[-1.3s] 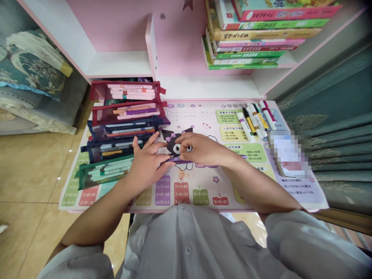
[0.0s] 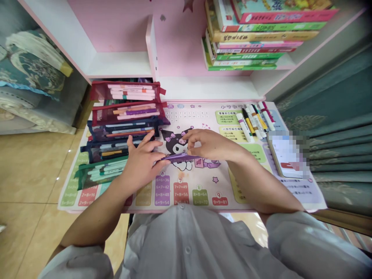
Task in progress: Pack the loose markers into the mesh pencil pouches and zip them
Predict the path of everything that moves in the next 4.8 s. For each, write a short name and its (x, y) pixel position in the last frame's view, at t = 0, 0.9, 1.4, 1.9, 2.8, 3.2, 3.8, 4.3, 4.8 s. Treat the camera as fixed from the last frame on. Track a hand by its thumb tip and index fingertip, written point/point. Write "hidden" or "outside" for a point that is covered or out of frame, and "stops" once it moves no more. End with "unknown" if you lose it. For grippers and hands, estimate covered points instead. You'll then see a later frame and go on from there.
purple mesh pencil pouch: (180, 157) (180, 156) (181, 155) (183, 155) (187, 154) (188, 154) (189, 153) (191, 152) (193, 152)
right hand: (189, 152)/(193, 155) (195, 148)/(199, 152) (199, 147)/(202, 150) (204, 147)/(208, 150) (209, 147)/(216, 150) (211, 146)/(217, 149) (217, 145)/(224, 148) (220, 144)/(227, 147) (224, 143)/(231, 147)

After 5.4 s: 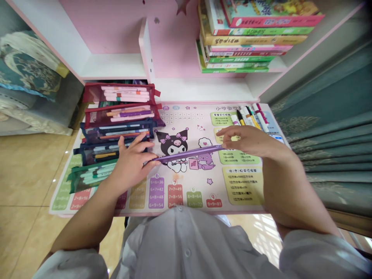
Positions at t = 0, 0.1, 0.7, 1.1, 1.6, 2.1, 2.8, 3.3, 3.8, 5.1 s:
purple mesh pencil pouch: (188, 153) (188, 153) (191, 152) (192, 152) (195, 144) (192, 147) (189, 146) (185, 148) (186, 149) (189, 152)
white marker with purple label: (235, 120) (235, 120) (235, 120) (235, 120) (235, 120) (235, 120) (235, 120) (239, 122) (236, 127) (184, 158)
left hand: (157, 160)/(157, 163) (157, 160)/(157, 163) (157, 160)/(157, 163) (158, 160)/(158, 163) (165, 159)/(163, 162) (179, 174)/(174, 175) (180, 140)/(178, 150) (179, 143)/(174, 152) (179, 143)/(175, 152) (181, 147)/(178, 156)
right hand: (221, 144)/(228, 148) (222, 144)/(228, 148) (227, 143)/(233, 146) (227, 142)/(233, 145) (222, 134)/(224, 141) (196, 146)/(204, 155) (196, 137)/(201, 144) (234, 127)/(240, 124) (225, 126)/(226, 129) (203, 129)/(204, 133)

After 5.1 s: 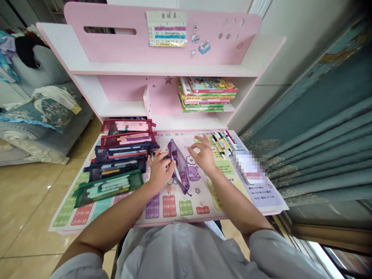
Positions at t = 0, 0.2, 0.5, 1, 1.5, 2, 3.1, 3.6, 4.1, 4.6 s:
white marker with green label: hidden hidden hidden (215, 142) (198, 146) (178, 165) stops
white marker with pale cap: hidden hidden hidden hidden hidden hidden hidden hidden (218, 141) (205, 139)
right hand: (188, 148)/(189, 151) (210, 145)/(211, 144) (218, 148)/(221, 145) (213, 146)/(217, 144) (198, 149)/(199, 152) (175, 162)/(178, 166) (222, 144)/(227, 142) (224, 147)/(230, 143) (222, 146)/(229, 143) (208, 146)/(209, 148)

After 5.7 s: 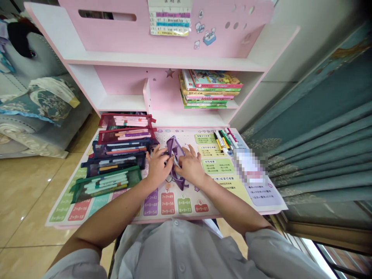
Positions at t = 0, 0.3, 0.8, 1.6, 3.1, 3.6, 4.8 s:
white marker with orange label: hidden hidden hidden (218, 139) (177, 162) stops
right hand: (176, 165)/(179, 167) (175, 161)/(176, 166) (213, 141)/(213, 141) (220, 143)/(225, 142) (175, 163)/(177, 167) (180, 155)/(182, 158) (221, 143)/(226, 142)

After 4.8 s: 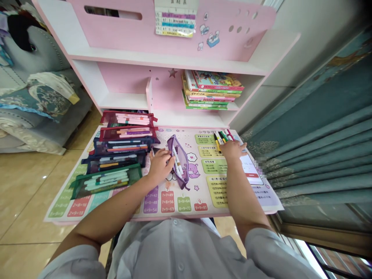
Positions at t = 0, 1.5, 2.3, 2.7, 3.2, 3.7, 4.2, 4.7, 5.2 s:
plain white marker: hidden (219, 139) (188, 146) (180, 157) (177, 158) (178, 161) (178, 161) (178, 161) hidden
white marker with yellow tip: hidden hidden (217, 144) (217, 144) (217, 144) (217, 144) (215, 140) (212, 138) (196, 141)
right hand: (221, 144)/(226, 143) (218, 145)/(227, 143) (194, 155)/(197, 160) (183, 164)/(189, 169) (176, 163)/(179, 167) (211, 141)/(211, 142) (215, 144)/(220, 143) (211, 143)/(212, 144) (196, 150)/(198, 153)

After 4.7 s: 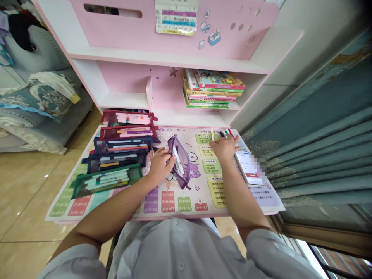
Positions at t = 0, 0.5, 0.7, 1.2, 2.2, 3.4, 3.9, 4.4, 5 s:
white marker with yellow tip: (213, 137) (196, 141) (189, 144) (178, 157) (178, 161) (178, 161) (178, 161) (178, 161) hidden
yellow marker with black cap: (214, 139) (214, 139) (214, 139) (214, 139) (214, 139) (211, 140) (199, 139) (187, 145) (181, 154)
right hand: (212, 142)/(213, 144) (197, 149)/(199, 152) (191, 154)/(194, 157) (180, 164)/(183, 166) (198, 147)/(198, 149) (209, 145)/(212, 145) (199, 147)/(201, 151) (187, 155)/(191, 161) (180, 161)/(185, 167)

